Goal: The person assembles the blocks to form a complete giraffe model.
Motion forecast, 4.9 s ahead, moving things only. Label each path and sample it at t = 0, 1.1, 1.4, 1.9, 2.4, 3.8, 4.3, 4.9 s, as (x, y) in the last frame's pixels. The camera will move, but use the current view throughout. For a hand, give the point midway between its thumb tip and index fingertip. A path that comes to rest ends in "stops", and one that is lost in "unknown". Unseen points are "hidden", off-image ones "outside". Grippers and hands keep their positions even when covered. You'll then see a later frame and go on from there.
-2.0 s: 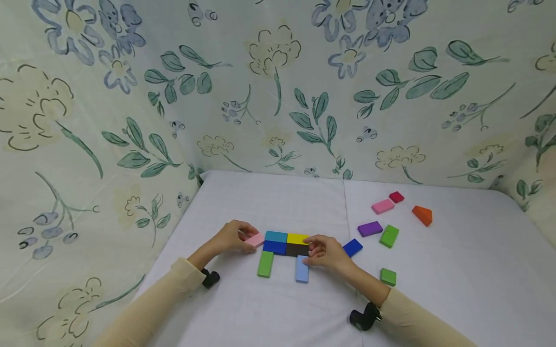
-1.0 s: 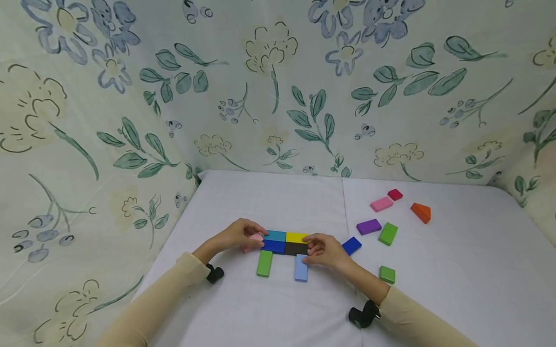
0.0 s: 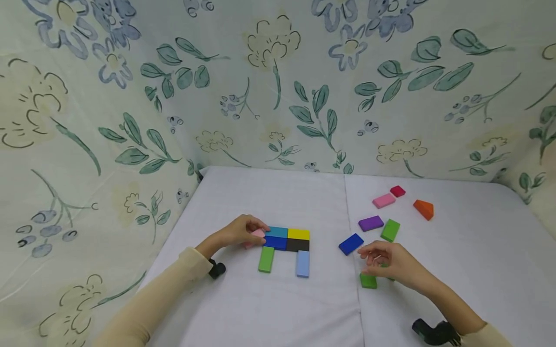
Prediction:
green square block: (368, 280) (367, 280) (359, 274) (317, 270) (283, 270) (263, 277) stops
right hand: (365, 263) (372, 283) (364, 277) (322, 273) (286, 274) (267, 281) (266, 281) (274, 272)

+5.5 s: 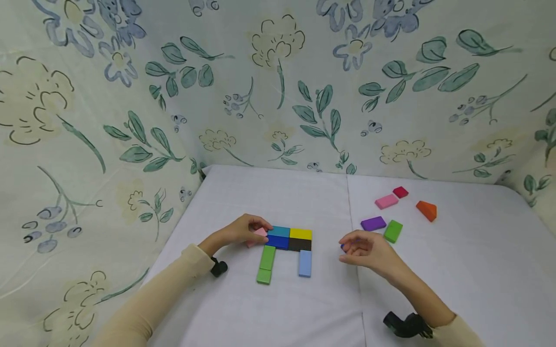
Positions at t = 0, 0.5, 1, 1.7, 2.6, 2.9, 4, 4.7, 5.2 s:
green square block: (391, 272) (391, 272) (391, 271) (390, 272) (362, 267) (340, 273) (304, 281) stops
right hand: (346, 253) (395, 256) (400, 269) (399, 275) (370, 270) (349, 275) (311, 285) stops

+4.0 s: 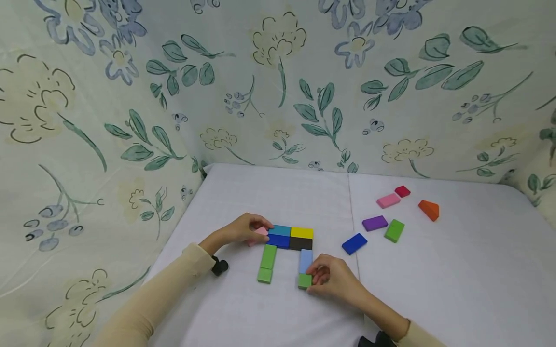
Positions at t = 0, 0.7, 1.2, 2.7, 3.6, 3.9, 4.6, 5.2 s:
dark blue rectangular block: (354, 243) (354, 243) (354, 243) (354, 244) (352, 243) (350, 241) (333, 236) (324, 234)
right hand: (312, 284) (312, 286) (312, 286) (364, 239) (364, 241) (363, 240) (344, 234) (333, 229)

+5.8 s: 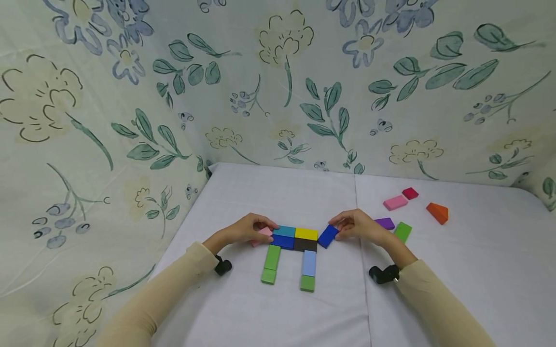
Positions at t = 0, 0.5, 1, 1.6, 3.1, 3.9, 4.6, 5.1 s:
purple rectangular block: (385, 224) (385, 224) (385, 224) (381, 225) (357, 219) (341, 219) stops
right hand: (338, 231) (345, 222) (383, 211) (391, 221) (364, 217) (346, 218) stops

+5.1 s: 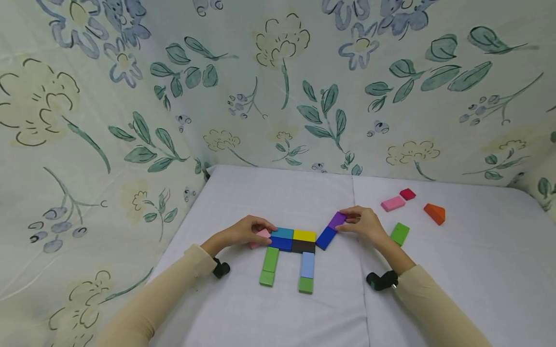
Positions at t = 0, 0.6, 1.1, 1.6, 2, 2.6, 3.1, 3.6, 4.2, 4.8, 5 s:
green rectangular block: (400, 234) (400, 234) (400, 234) (399, 233) (398, 233) (398, 233) (385, 219) (362, 206) (348, 205) stops
right hand: (344, 220) (357, 212) (397, 214) (405, 229) (405, 233) (404, 233) (392, 218) (368, 206) (355, 204) stops

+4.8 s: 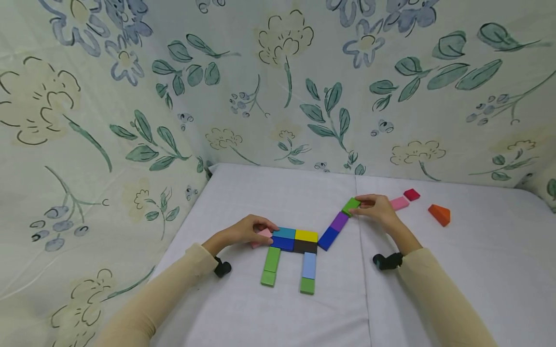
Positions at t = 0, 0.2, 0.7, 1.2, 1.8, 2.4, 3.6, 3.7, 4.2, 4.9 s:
pink rectangular block: (400, 203) (400, 203) (400, 203) (400, 203) (400, 203) (397, 205) (394, 203) (391, 201) (377, 196) (366, 194)
right hand: (358, 205) (358, 205) (355, 205) (357, 203) (390, 193) (406, 199) (404, 201) (402, 200) (385, 196) (373, 194)

